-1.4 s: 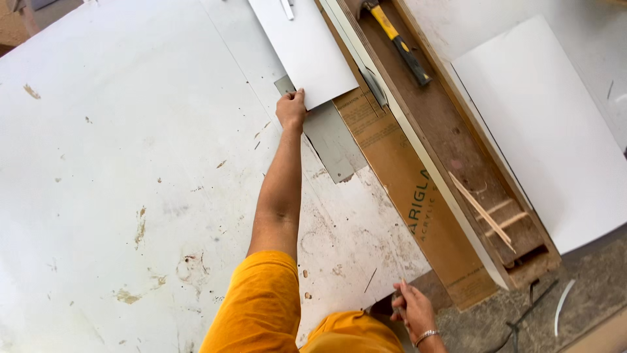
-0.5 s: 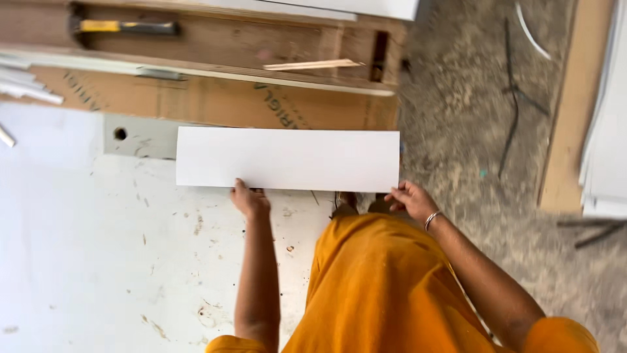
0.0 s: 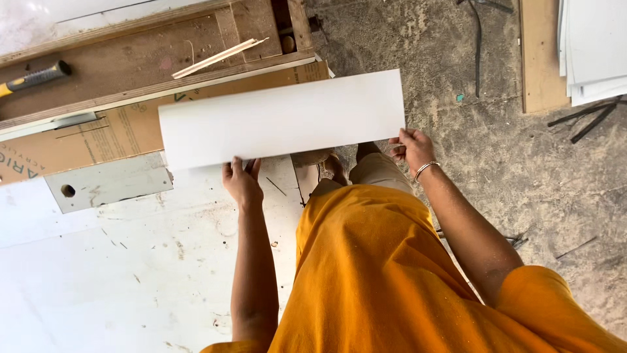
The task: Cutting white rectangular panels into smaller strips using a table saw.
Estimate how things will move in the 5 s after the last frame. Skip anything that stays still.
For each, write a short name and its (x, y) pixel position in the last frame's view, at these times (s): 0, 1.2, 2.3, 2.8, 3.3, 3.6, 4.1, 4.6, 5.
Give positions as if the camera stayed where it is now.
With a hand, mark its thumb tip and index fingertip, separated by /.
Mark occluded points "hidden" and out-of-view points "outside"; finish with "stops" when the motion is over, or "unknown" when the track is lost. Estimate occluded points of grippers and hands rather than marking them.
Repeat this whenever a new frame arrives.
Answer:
white rectangular panel: (282, 120) (225, 119) (84, 163) (15, 183) outside (87, 193) (237, 157) (284, 105) (272, 102)
left hand: (237, 158)/(233, 157) (191, 160)/(185, 158) (181, 168)/(186, 167) (112, 182)/(116, 182) (59, 200)/(72, 195) (179, 189)/(185, 187) (195, 191)/(197, 194) (243, 141)/(241, 145) (236, 145)/(233, 145)
right hand: (402, 129)/(401, 133) (325, 121)/(331, 132) (204, 156)/(211, 162) (247, 171)/(252, 180) (250, 165)/(257, 173) (248, 160)/(260, 164) (347, 152)/(349, 150) (396, 105)/(400, 107) (380, 99)/(386, 104)

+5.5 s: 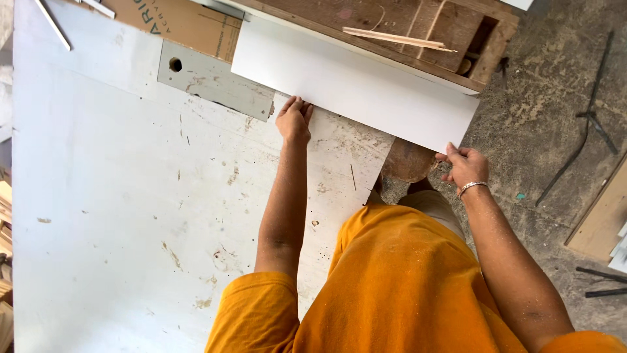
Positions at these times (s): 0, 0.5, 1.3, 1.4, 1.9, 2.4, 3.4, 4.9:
white rectangular panel: (353, 83) (285, 64) (218, 45) (202, 38) (121, 13) (128, 33) (390, 121) (367, 80)
left hand: (299, 99)/(295, 97) (291, 103)/(290, 101) (281, 91)/(284, 94) (266, 85)/(270, 89) (209, 64)/(213, 67) (201, 82)/(208, 82) (334, 119)/(337, 120) (312, 86)/(309, 93)
right hand: (451, 141)/(455, 151) (382, 117)/(384, 131) (351, 131)/(353, 141) (357, 141)/(358, 150) (375, 148)/(372, 162) unknown

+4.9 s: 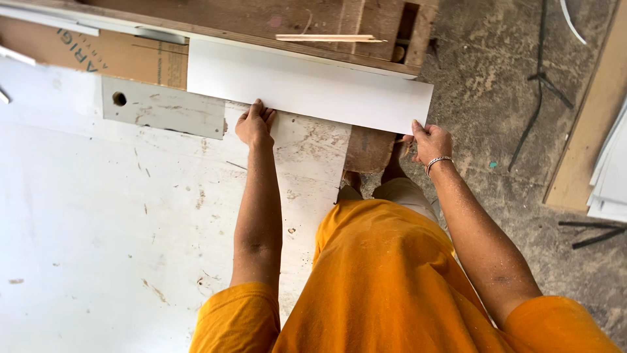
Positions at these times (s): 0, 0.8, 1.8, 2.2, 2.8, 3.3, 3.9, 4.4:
white rectangular panel: (310, 85) (273, 89) (220, 82) (205, 77) (168, 70) (132, 66) (87, 57) (176, 96)
left hand: (259, 100)/(258, 107) (221, 100)/(226, 105) (216, 107)/(217, 111) (261, 113)/(267, 116) (238, 107)/(245, 111) (193, 98)/(201, 100) (114, 78)/(122, 82) (251, 121)/(253, 123)
right hand: (414, 120)/(414, 131) (376, 117)/(380, 133) (330, 109)/(337, 121) (314, 105)/(322, 118) (275, 98)/(285, 112) (279, 127)/(288, 141) (292, 147)/(297, 164) (312, 127)/(318, 135)

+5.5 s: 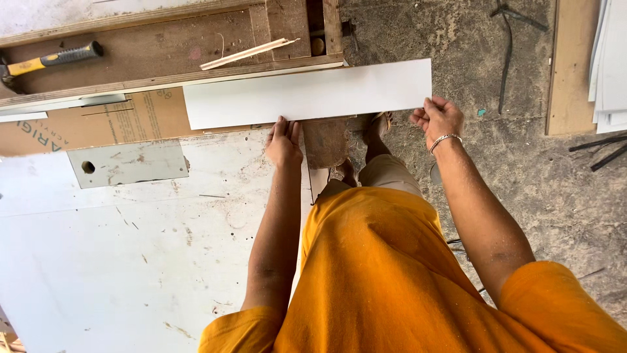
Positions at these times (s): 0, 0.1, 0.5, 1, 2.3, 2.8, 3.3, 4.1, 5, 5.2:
white rectangular panel: (309, 95) (309, 94) (303, 96) (258, 102) (140, 131) (92, 138) (72, 143) (163, 155) (273, 91) (273, 92)
left hand: (282, 119)/(282, 122) (282, 118)/(282, 119) (278, 120)/(277, 118) (233, 123)/(234, 125) (146, 145)/(154, 145) (153, 148)/(164, 146) (124, 150)/(129, 146) (239, 171)/(245, 170) (227, 114)/(227, 117) (227, 119)/(228, 119)
right hand: (428, 98)/(431, 99) (428, 94)/(432, 95) (420, 95)/(427, 97) (368, 101)/(377, 103) (223, 132)/(236, 134) (178, 132)/(192, 134) (158, 156)/(175, 159) (271, 149)/(277, 149) (389, 86)/(395, 86) (389, 83)/(395, 87)

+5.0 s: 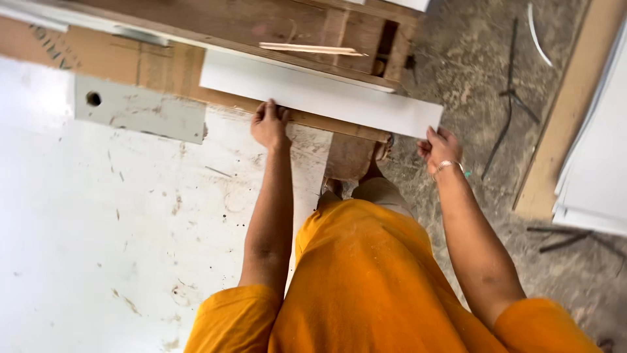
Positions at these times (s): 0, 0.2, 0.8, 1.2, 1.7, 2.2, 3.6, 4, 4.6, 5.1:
white rectangular panel: (321, 94) (323, 96) (293, 89) (269, 86) (249, 85) (218, 77) (124, 60) (103, 60) (246, 118) (323, 95)
left hand: (269, 100)/(267, 103) (270, 105)/(268, 105) (252, 96)/(249, 94) (263, 98)/(256, 100) (291, 110)/(290, 114) (287, 108)/(292, 114) (136, 76)/(138, 78) (89, 70)/(97, 71) (226, 123)/(231, 126) (270, 96)/(269, 99)
right hand: (427, 127)/(431, 129) (430, 125)/(431, 130) (398, 115)/(401, 123) (374, 112)/(378, 120) (355, 110)/(360, 120) (319, 103)/(327, 112) (310, 137)/(313, 143) (305, 136)/(309, 142) (357, 145)/(359, 147) (433, 135)/(432, 138)

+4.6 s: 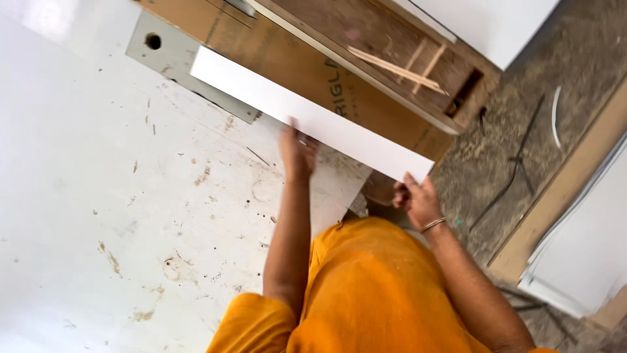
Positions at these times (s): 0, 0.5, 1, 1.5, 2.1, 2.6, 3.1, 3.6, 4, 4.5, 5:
white rectangular panel: (312, 115) (386, 115) (375, 103) (351, 90) (323, 69) (278, 49) (231, 23) (205, 6) outside (282, 86) (376, 118)
left hand: (296, 114)/(296, 118) (338, 100)/(334, 102) (322, 93)/(316, 88) (295, 79)/(293, 73) (277, 63)/(271, 52) (290, 75)/(281, 71) (304, 77)/(305, 79) (235, 41)/(243, 44) (190, 10)/(195, 14) (336, 130)/(334, 132) (333, 98)/(327, 98)
right hand: (406, 173)/(406, 176) (472, 184)/(470, 187) (467, 165)/(470, 170) (442, 150)/(445, 156) (416, 132)/(416, 142) (369, 108)/(372, 119) (318, 78)/(327, 86) (324, 102)/(326, 110) (350, 124)/(347, 134) (374, 157)/(373, 158) (460, 184)/(460, 184)

